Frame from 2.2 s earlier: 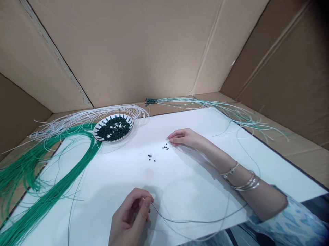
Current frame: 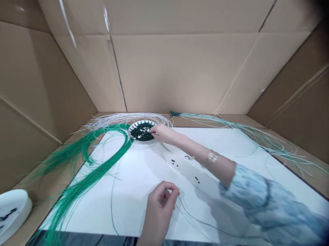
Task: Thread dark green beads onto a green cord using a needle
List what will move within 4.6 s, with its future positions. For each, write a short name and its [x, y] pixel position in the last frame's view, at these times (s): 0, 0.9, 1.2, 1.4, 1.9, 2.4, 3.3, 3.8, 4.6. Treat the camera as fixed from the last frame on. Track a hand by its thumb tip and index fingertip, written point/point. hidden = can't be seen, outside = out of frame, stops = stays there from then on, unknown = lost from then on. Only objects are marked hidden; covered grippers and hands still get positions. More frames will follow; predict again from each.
green and white cord pair: [211, 226] [194, 218] [219, 231] [220, 233] [233, 237] [263, 234] [251, 214] outside [225, 211]
left hand: [178, 189]/[179, 197] [177, 190]/[180, 194] [178, 189]/[179, 195] [180, 189]/[179, 195] [203, 195]/[202, 203] [262, 224]/[269, 232] [247, 213]/[257, 225] outside [225, 206]/[231, 215]

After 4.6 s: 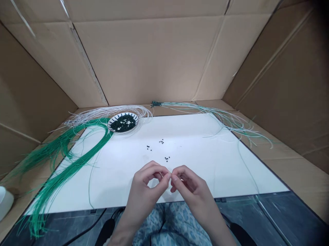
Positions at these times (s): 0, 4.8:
left hand: [171, 173]/[173, 178] [182, 179]/[179, 164]

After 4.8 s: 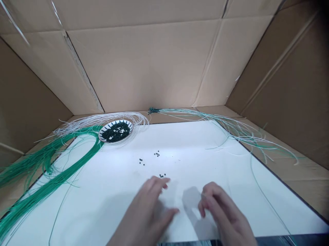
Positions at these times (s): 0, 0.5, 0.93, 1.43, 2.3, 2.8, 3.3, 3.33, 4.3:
green and white cord pair: hidden [189, 185] [185, 188] [180, 184] [143, 218] [149, 219] [154, 220] [155, 220] [178, 195]
left hand: [176, 210]/[174, 187] [160, 177]/[164, 179] [158, 177]/[164, 181] [149, 182]/[157, 186] [114, 206]/[121, 203] [106, 220]/[112, 214] [122, 208]/[128, 202] [126, 201]/[131, 197] [158, 198]/[157, 198]

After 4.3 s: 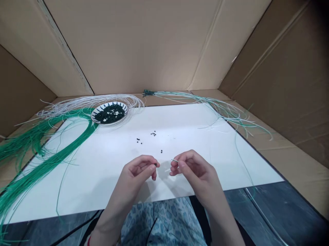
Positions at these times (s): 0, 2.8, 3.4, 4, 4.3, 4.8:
green and white cord pair: [176, 161] [180, 173] [164, 170] [142, 200] [139, 204] [141, 206]
right hand: [177, 158]/[177, 166] [183, 169]/[183, 180] [165, 168]/[168, 177] [132, 192]/[129, 205] [131, 196]/[125, 208] [134, 198]/[128, 211]

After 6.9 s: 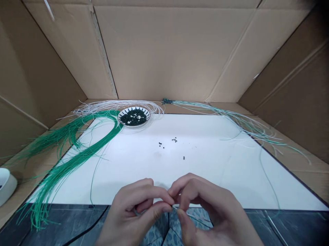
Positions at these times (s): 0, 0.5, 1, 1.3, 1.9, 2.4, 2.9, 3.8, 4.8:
green and white cord pair: [195, 219] [191, 200] [177, 186] [182, 190] [183, 186] [182, 190] [182, 188] [180, 202] [178, 204]
dark green bead: [169, 196] [170, 192] [186, 190] [193, 199] [193, 200] [194, 207] [193, 199] [194, 213] [190, 213]
dark green bead: hidden hidden hidden hidden [156, 177] [158, 175] [158, 180] [158, 188] [158, 187]
dark green bead: hidden hidden hidden hidden hidden [154, 171] [156, 172] [155, 178] [152, 178]
left hand: [174, 198]/[175, 206] [172, 190]/[170, 189] [159, 178]/[159, 184] [163, 178]/[162, 185] [154, 173]/[163, 161] [158, 174]/[163, 159] [162, 170]/[166, 159] [160, 188]/[166, 161] [159, 185]/[158, 158]
right hand: [178, 210]/[185, 221] [172, 192]/[175, 203] [181, 189]/[178, 193] [165, 187]/[160, 194] [172, 179]/[171, 189] [170, 181]/[168, 190] [169, 180]/[166, 185] [168, 193]/[167, 199] [168, 192]/[166, 201]

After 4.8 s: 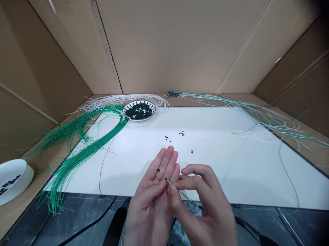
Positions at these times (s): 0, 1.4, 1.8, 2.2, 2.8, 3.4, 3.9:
green and white cord pair: [187, 197] [196, 205] [197, 206] [198, 198] [195, 192] [178, 180] [185, 178]
dark green bead: [166, 180] [174, 192] [176, 194] [178, 183] [175, 179] [186, 187] hidden
dark green bead: [158, 170] [166, 180] [166, 180] [164, 173] [156, 173] [156, 170] [157, 168]
left hand: [166, 178]/[165, 150] [177, 189]/[179, 159] [177, 189]/[181, 161] [173, 178]/[174, 154] [175, 169]/[166, 158] [161, 163]/[156, 153] [164, 167]/[162, 152]
right hand: [175, 185]/[174, 193] [180, 192]/[179, 206] [180, 195]/[180, 208] [180, 182]/[180, 194] [180, 180]/[180, 190] [185, 182]/[188, 191] [173, 172]/[172, 178]

